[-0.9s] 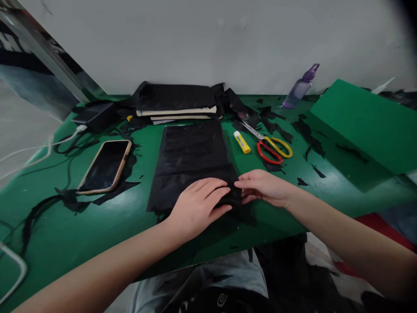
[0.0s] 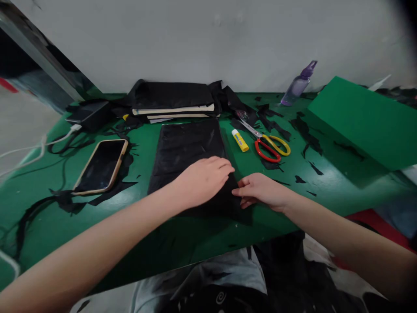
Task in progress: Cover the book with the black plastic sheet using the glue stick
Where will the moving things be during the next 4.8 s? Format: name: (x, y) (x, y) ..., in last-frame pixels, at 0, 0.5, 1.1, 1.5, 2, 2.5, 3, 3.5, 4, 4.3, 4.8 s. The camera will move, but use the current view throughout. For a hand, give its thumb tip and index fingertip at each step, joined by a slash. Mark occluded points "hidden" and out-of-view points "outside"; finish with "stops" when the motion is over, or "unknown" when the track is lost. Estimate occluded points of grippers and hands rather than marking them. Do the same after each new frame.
black plastic sheet: (192, 165) (199, 174) (199, 167) stops
left hand: (230, 177)/(235, 173) (243, 147)/(228, 155) (236, 140)/(222, 144) (239, 134)/(224, 140) (233, 137)/(222, 136) (232, 134)/(221, 136) (233, 133)/(223, 137) (231, 121)/(219, 130) (230, 128)/(220, 131) (230, 127)/(219, 132) (215, 103)/(213, 112)
right hand: (229, 193)/(243, 195) (229, 193)/(240, 194) (227, 194)/(241, 193) (222, 161)/(233, 172) (223, 164)/(233, 172) (222, 164)/(232, 171) (222, 167)/(233, 171) (222, 165)/(233, 171) (222, 166)/(233, 171) (222, 166)/(233, 172) (223, 143)/(224, 148)

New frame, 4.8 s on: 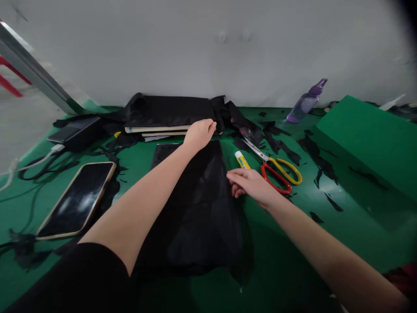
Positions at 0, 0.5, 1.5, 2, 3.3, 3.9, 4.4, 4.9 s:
yellow glue stick: (242, 161) (242, 161) (245, 166) (246, 169) (237, 172) (232, 171) (226, 175) (230, 179)
left hand: (217, 125)/(215, 134) (205, 137)/(207, 141) (207, 143)/(208, 145) (208, 142)/(209, 143) (207, 140)/(208, 141) (207, 140)/(208, 143) (197, 134)/(198, 138) unknown
right hand: (225, 175)/(227, 180) (216, 141)/(219, 145) (213, 144)/(218, 144) (214, 139)/(218, 140) (213, 139)/(218, 144) (214, 142)/(218, 141) (214, 143)/(219, 149) (217, 153)/(220, 156)

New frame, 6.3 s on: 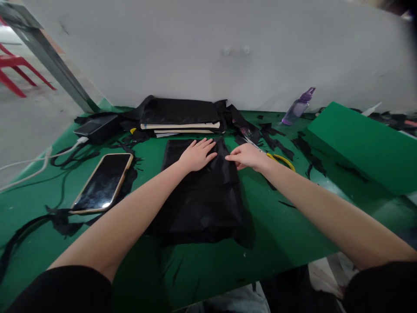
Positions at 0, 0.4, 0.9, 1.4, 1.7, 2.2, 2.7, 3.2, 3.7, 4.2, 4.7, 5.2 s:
left hand: (216, 154)/(216, 143) (219, 145)/(216, 140) (219, 145)/(217, 142) (219, 145)/(218, 142) (220, 146)/(220, 140) (223, 153)/(227, 146) (223, 155)/(226, 146) unknown
right hand: (226, 157)/(230, 162) (231, 162)/(229, 161) (229, 157)/(231, 160) (231, 161)/(229, 157) (229, 163)/(228, 162) (226, 172)/(231, 176) (230, 189)/(239, 194) (234, 194)/(240, 199) (236, 208)/(242, 207) (237, 211)/(247, 205) (244, 226)/(240, 213) (245, 210)/(236, 200)

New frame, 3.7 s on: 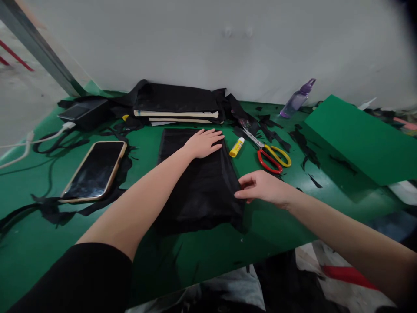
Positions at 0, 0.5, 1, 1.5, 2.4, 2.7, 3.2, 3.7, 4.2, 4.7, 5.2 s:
right hand: (235, 196)/(241, 195) (235, 199)/(245, 193) (242, 213)/(238, 201) (244, 198)/(235, 189) (247, 200)/(237, 199) (245, 207)/(237, 201) (240, 202)/(238, 200) (242, 196)/(241, 193) (241, 196)/(240, 194) (239, 200)/(245, 190) (241, 200)/(253, 200)

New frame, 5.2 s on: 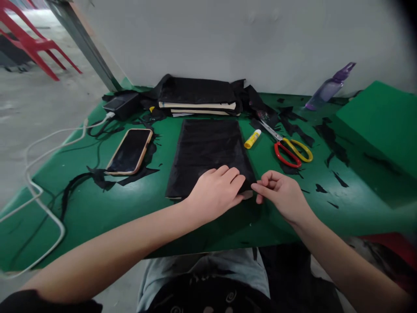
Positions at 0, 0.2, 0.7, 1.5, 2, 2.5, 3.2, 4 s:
black plastic sheet: (210, 156) (210, 158) (212, 158) (211, 155) (212, 150) (215, 147) (213, 150) (214, 151)
left hand: (246, 195)/(241, 182) (245, 192)/(240, 183) (256, 195)/(254, 185) (253, 178)/(247, 181) (251, 169)/(247, 171) (251, 167)/(247, 170) (250, 171)/(246, 172) (253, 173)/(248, 174)
right hand: (252, 184)/(264, 187) (252, 191)/(263, 188) (253, 191)/(262, 194) (253, 185)/(262, 185) (252, 187)/(256, 176) (255, 182)/(250, 178) (258, 182)/(260, 181) (265, 185)/(260, 182)

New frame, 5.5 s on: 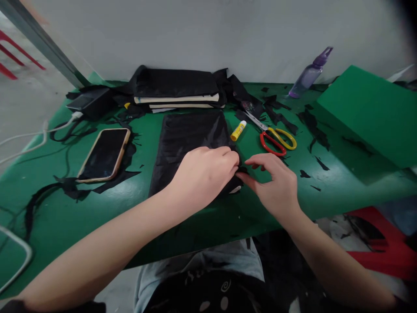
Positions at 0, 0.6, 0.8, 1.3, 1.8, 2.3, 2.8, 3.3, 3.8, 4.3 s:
black plastic sheet: (193, 148) (192, 148) (192, 149) (193, 148) (193, 147) (196, 149) (196, 151) (198, 152) (196, 154) (193, 157)
left hand: (236, 165)/(230, 168) (236, 168)/(230, 169) (236, 169)/(231, 170) (236, 167)/(231, 169) (237, 169)/(232, 170) (204, 186)/(208, 168) (185, 187)/(191, 183) (180, 193)/(189, 190) (181, 203)/(187, 191) (233, 195)/(238, 188)
right hand: (243, 172)/(247, 167) (244, 175)/(242, 173) (242, 177)/(240, 179) (241, 180)/(239, 183) (243, 176)/(244, 170) (241, 171)/(241, 171) (241, 174)/(239, 178) (239, 179)/(242, 174) (246, 172)/(245, 183) (229, 152)/(232, 156)

